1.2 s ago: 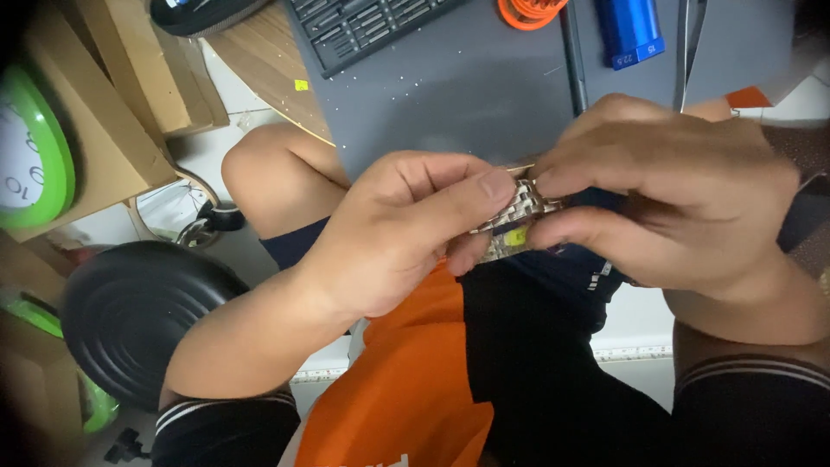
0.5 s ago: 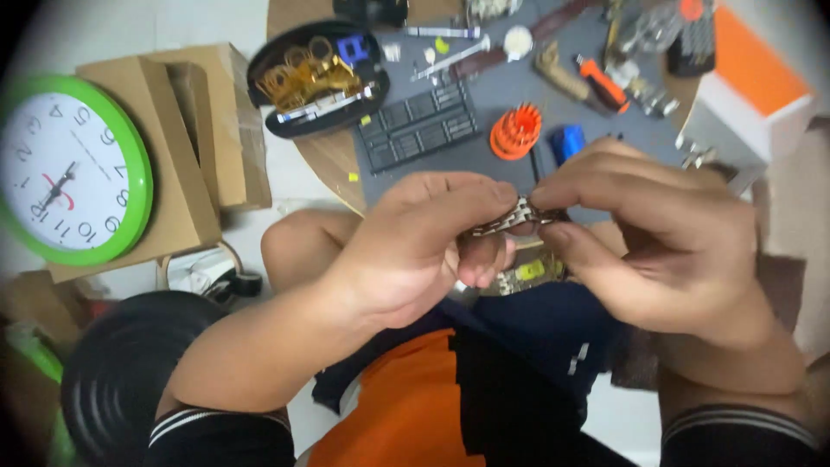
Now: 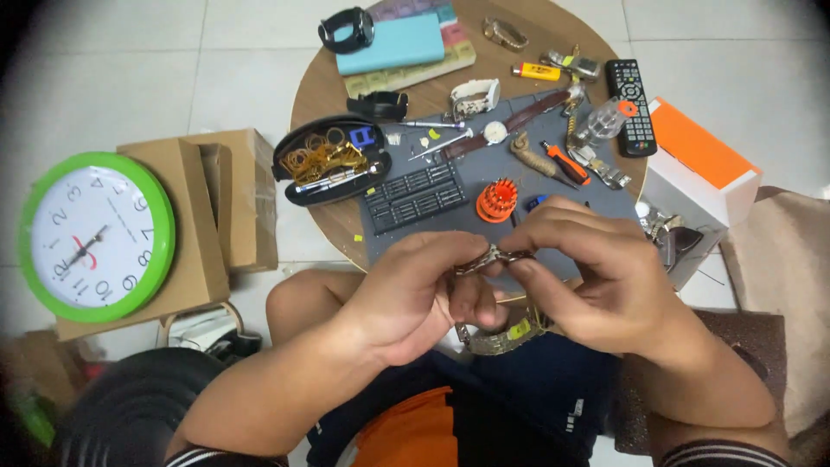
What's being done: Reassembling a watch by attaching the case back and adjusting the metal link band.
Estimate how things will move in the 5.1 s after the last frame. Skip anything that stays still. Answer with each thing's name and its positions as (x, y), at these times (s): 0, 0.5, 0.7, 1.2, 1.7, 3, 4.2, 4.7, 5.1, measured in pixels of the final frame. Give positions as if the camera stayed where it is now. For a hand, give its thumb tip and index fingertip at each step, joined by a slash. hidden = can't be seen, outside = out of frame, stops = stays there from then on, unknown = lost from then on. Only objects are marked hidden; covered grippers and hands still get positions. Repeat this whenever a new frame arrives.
metal link band wristwatch: (499, 296) (504, 289) (502, 289) (483, 310) (482, 308) (469, 296) (476, 287) (465, 287) (459, 291)
left hand: (472, 244)/(489, 271) (473, 236)/(492, 261) (477, 238)/(494, 264) (470, 288)/(479, 305) (468, 297)/(474, 308) (439, 265)/(449, 283) (448, 255)/(463, 266) (437, 257)/(450, 266) (428, 264)/(441, 273)
right hand: (522, 274)/(505, 257) (526, 263)/(511, 245) (529, 262)/(513, 245) (491, 300)/(484, 289) (508, 264)/(502, 250) (528, 234)/(532, 220) (523, 244)/(526, 223) (520, 237)/(518, 226) (485, 239)/(486, 227)

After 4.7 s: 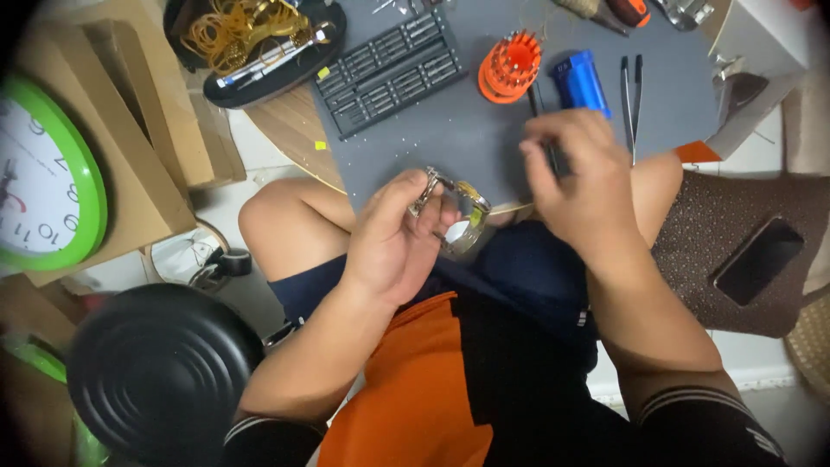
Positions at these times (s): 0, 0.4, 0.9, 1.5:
left hand: (418, 175)/(437, 187) (407, 183)/(425, 195) (408, 182)/(429, 192) (442, 198)/(459, 199)
right hand: (528, 137)/(527, 123) (480, 140)/(482, 122) (479, 146)/(484, 132) (466, 231)/(484, 231)

